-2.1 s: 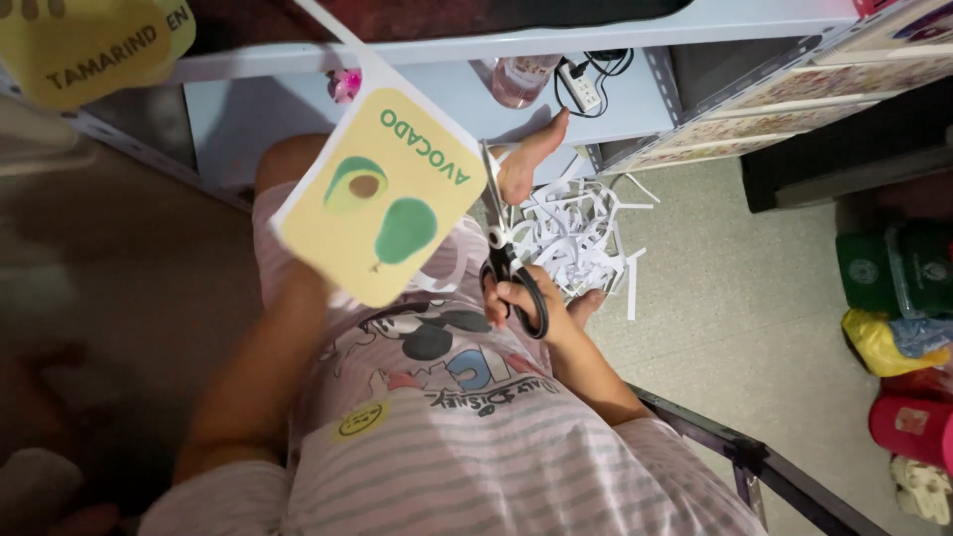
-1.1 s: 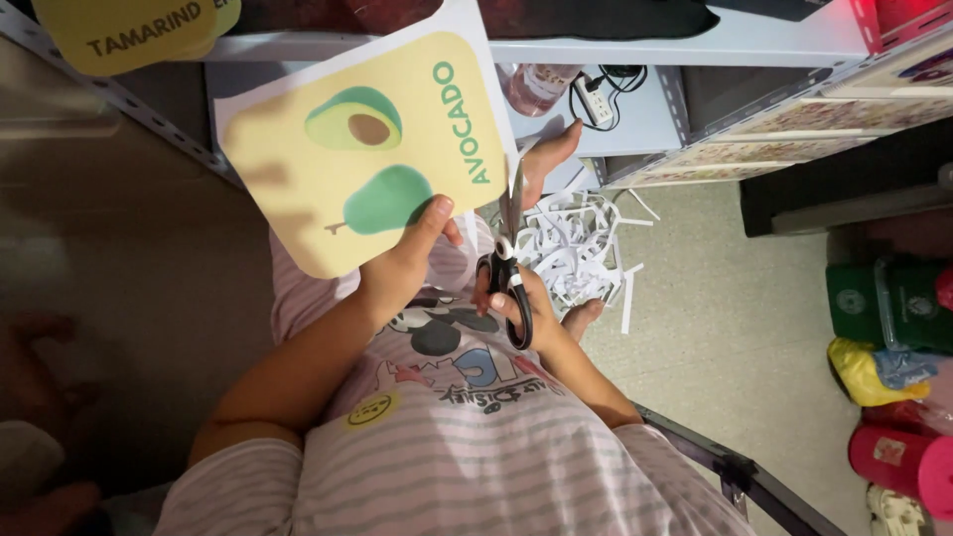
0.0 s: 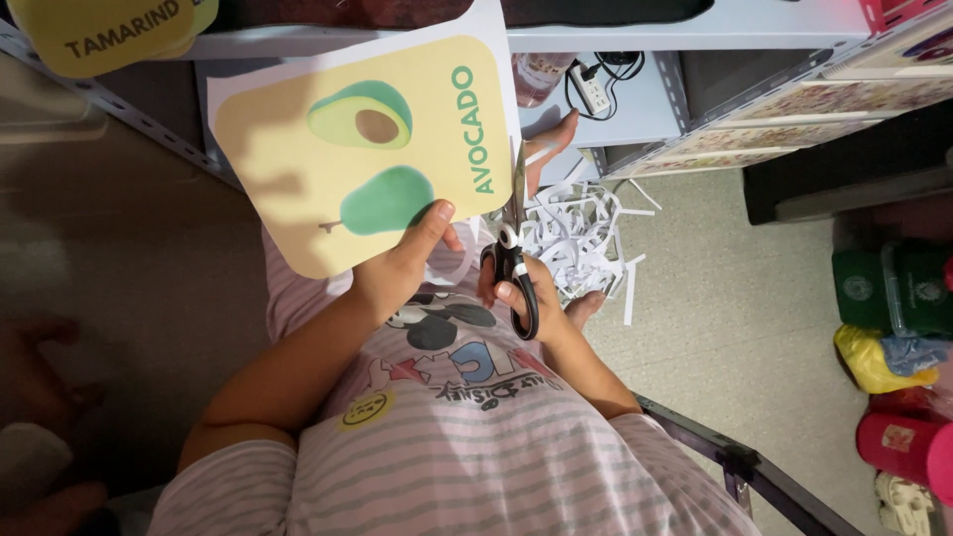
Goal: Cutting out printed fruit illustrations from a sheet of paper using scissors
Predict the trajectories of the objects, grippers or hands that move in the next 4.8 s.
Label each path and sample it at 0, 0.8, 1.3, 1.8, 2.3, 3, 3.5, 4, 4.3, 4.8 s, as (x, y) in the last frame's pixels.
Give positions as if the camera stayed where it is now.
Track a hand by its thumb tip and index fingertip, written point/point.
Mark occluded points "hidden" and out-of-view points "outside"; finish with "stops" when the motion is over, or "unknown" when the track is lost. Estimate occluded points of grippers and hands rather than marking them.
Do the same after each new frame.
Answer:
yellow avocado picture card: (365, 155) (357, 144) (358, 142) (392, 167) (393, 166) (415, 181) (423, 176) (415, 154) (415, 152) (424, 164)
black-handled scissors: (511, 243) (505, 244) (505, 243) (521, 241) (519, 240) (531, 239) (543, 228) stops
left hand: (449, 201)/(455, 240) (440, 201)/(445, 224) (443, 198)/(450, 227) (461, 217)/(460, 255) (460, 220)/(456, 258) (478, 231)/(471, 272) (466, 240)/(458, 225) (434, 217)/(412, 167) (435, 219)/(414, 169) (437, 226)/(406, 168)
right hand: (496, 283)/(483, 290) (491, 285)/(487, 294) (489, 281)/(488, 297) (501, 280)/(494, 295) (497, 276)/(495, 296) (508, 269)/(505, 293) (519, 271)/(508, 283) (519, 277)/(502, 281) (518, 276)/(502, 283) (521, 273)/(503, 271)

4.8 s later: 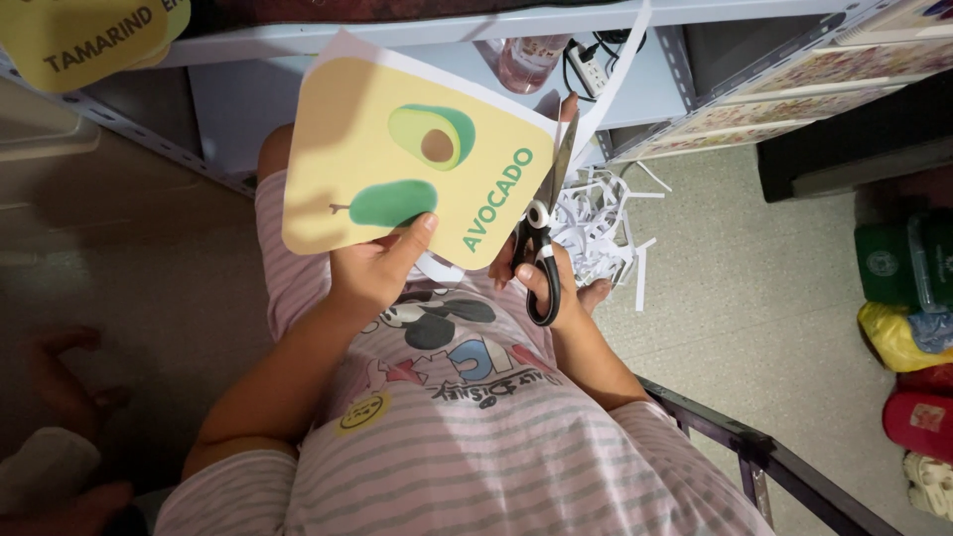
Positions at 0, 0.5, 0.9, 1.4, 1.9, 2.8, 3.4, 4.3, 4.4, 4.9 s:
yellow avocado picture card: (412, 162) (406, 152) (396, 128) (389, 119) (384, 111) (381, 93) (385, 78) (392, 79) stops
black-handled scissors: (538, 222) (538, 221) (534, 223) (531, 224) (530, 224) (526, 227) (522, 232) stops
left hand: (430, 225)/(395, 167) (427, 219)/(398, 167) (414, 205)/(403, 181) (404, 194)/(389, 174) (396, 187)/(366, 150) (379, 171)/(325, 118) (375, 156)/(352, 120) (403, 178)/(359, 115) (405, 180)/(360, 116) (404, 173)/(363, 107)
right hand: (517, 268)/(500, 267) (518, 265)/(503, 265) (515, 268)/(503, 272) (512, 267)/(501, 275) (512, 270)/(500, 278) (510, 271)/(506, 281) (509, 277)/(503, 281) (510, 279)/(507, 285) stops

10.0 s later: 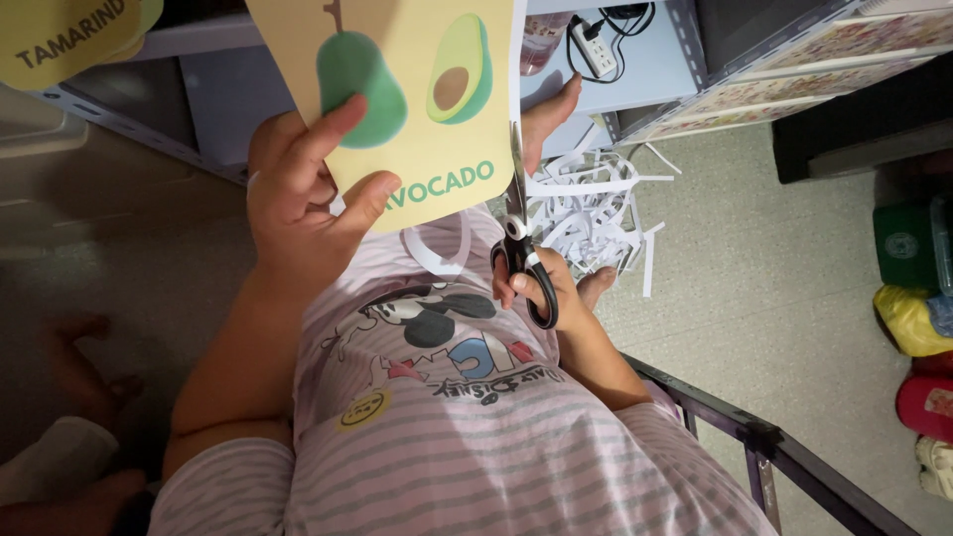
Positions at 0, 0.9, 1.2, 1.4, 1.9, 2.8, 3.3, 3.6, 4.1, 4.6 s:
yellow avocado picture card: (392, 71) (417, 91) (418, 91) (423, 101) (433, 112) (445, 158) (465, 185) (466, 183) (473, 199) (476, 213)
black-handled scissors: (517, 232) (519, 232) (519, 229) (522, 231) (529, 227) (535, 222) (548, 219) (549, 216) (555, 221) (563, 220)
left hand: (396, 180)/(352, 112) (406, 200)/(370, 132) (406, 198)/(373, 132) (410, 204)/(379, 137) (417, 211)/(391, 144) (431, 222)/(414, 153) (444, 235)/(438, 169) (440, 236)/(436, 170) (445, 249)/(442, 180) (439, 256)/(446, 193)
right hand: (512, 277)/(508, 289) (512, 276)/(508, 286) (508, 273)/(508, 292) (510, 275)/(507, 285) (509, 269)/(507, 281) (508, 270)/(505, 269) (523, 267)/(508, 258) (528, 268)/(508, 251) (530, 261)/(511, 239) (535, 261)/(516, 232)

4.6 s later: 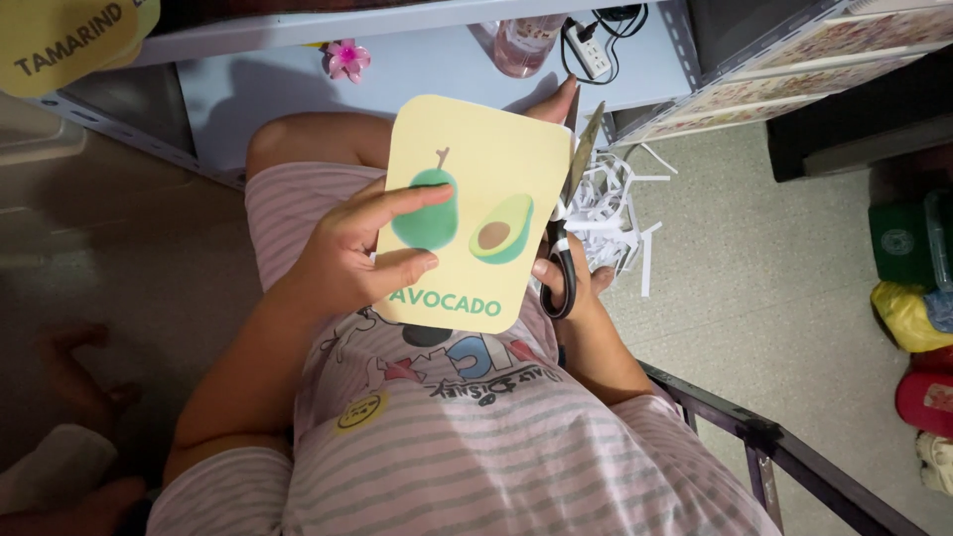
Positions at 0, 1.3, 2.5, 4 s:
yellow avocado picture card: (471, 213) (454, 201) (431, 197) (403, 191)
black-handled scissors: (558, 219) (549, 217) (540, 224) (531, 229)
left hand: (435, 256)/(441, 193) (422, 230)/(434, 177) (390, 219)/(407, 159) (361, 205)/(388, 147)
right hand: (531, 260)/(512, 232) (531, 265)/(515, 266) (526, 275)/(514, 270) (524, 275)/(517, 279)

